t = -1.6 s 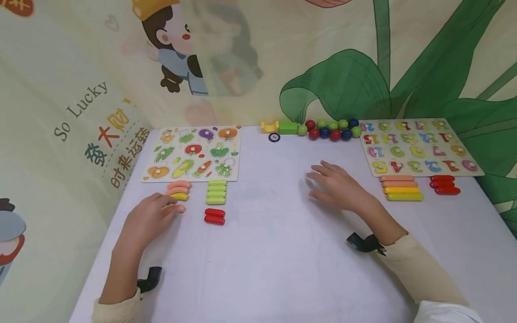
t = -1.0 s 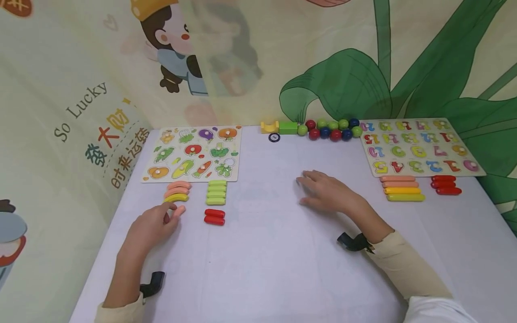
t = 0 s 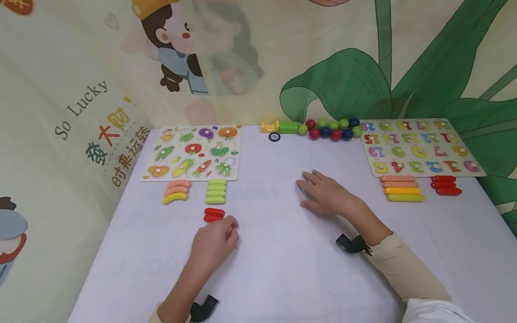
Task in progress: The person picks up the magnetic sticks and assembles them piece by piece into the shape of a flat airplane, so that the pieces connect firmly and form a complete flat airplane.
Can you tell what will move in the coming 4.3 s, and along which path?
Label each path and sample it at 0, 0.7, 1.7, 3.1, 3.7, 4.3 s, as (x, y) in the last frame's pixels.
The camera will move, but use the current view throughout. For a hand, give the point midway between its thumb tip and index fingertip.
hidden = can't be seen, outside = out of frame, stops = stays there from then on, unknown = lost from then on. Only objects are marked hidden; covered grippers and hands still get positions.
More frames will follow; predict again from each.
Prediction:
pink curved magnetic stick: (215, 220) (241, 211) stops
yellow curved magnetic stick: (174, 196) (174, 196) (174, 196) (174, 205) (224, 179) (245, 189)
left hand: (236, 231) (248, 220) (236, 227) (181, 253) (213, 232) (246, 230)
right hand: (298, 194) (298, 193) (292, 188) (171, 202) (224, 182) (249, 191)

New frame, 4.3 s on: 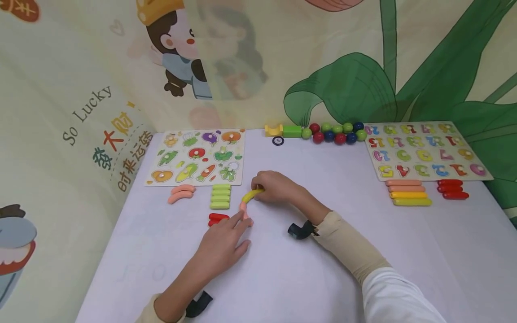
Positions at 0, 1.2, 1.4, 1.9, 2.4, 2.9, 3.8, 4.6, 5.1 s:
yellow curved magnetic stick: (250, 194) (245, 195) (245, 196) (241, 198) (244, 194) stops
short red magnetic stick: (219, 216) (219, 216) (219, 216) (219, 216) (215, 217) (253, 190) (265, 189) stops
left hand: (251, 235) (260, 237) (259, 238) (221, 240) (196, 240) (202, 239) (206, 239) unknown
right hand: (253, 196) (250, 192) (250, 193) (232, 203) (221, 221) (254, 196) (264, 193) stops

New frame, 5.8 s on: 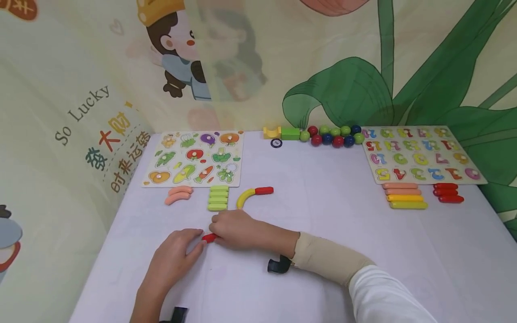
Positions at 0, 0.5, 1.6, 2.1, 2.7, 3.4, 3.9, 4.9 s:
short red magnetic stick: (211, 238) (264, 228) (265, 222) (276, 212) (270, 221) stops
left hand: (201, 240) (221, 234) (245, 231) (245, 230) (245, 232) (246, 231) (251, 217) (259, 193)
right hand: (215, 239) (264, 234) (262, 226) (270, 218) (271, 224) (267, 226) (291, 192) (324, 141)

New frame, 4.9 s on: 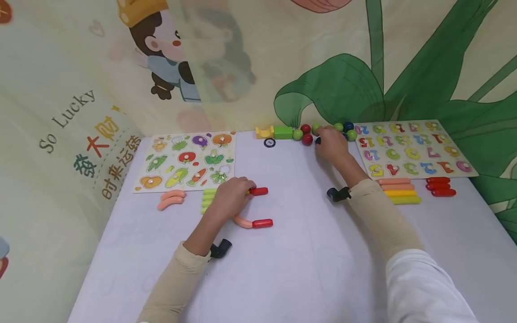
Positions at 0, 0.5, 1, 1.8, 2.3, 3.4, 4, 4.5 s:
dark blue magnetic ball: (318, 140) (295, 170) (275, 186) stops
red magnetic ball: (307, 139) (307, 139) (307, 139) (307, 138) (306, 179) (277, 217) stops
left hand: (253, 194) (254, 194) (253, 193) (257, 228) (256, 223) (254, 223) (253, 227) (251, 240)
right hand: (317, 139) (289, 169) (265, 189) (305, 139) (302, 179) (271, 221) (272, 219) (282, 196)

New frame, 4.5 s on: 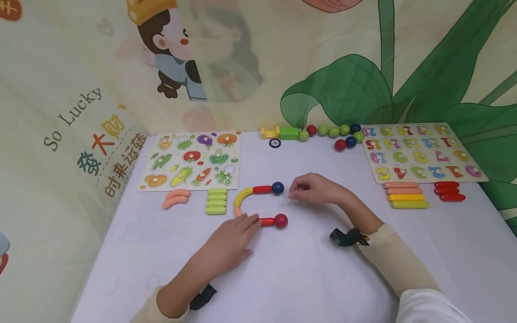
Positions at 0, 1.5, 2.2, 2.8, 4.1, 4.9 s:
light green magnetic stick: (217, 192) (223, 190) (269, 171) (281, 173) stops
right hand: (288, 197) (222, 196) (264, 167) (278, 168) (214, 197) (217, 197)

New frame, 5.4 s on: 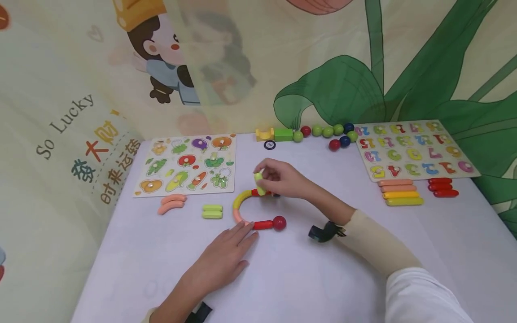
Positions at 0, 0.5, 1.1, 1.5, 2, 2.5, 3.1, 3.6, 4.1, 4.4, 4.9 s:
light green magnetic stick: (259, 184) (289, 242) (281, 241) stops
red magnetic ball: (334, 144) (334, 144) (334, 144) (334, 144) (334, 144) (334, 144) (334, 144) (332, 147) (289, 157) (279, 162) (277, 164)
right hand: (254, 181) (280, 229) (274, 226) (273, 226) (272, 227) (291, 201) (336, 143) (328, 147) (288, 153) (278, 157) (273, 163)

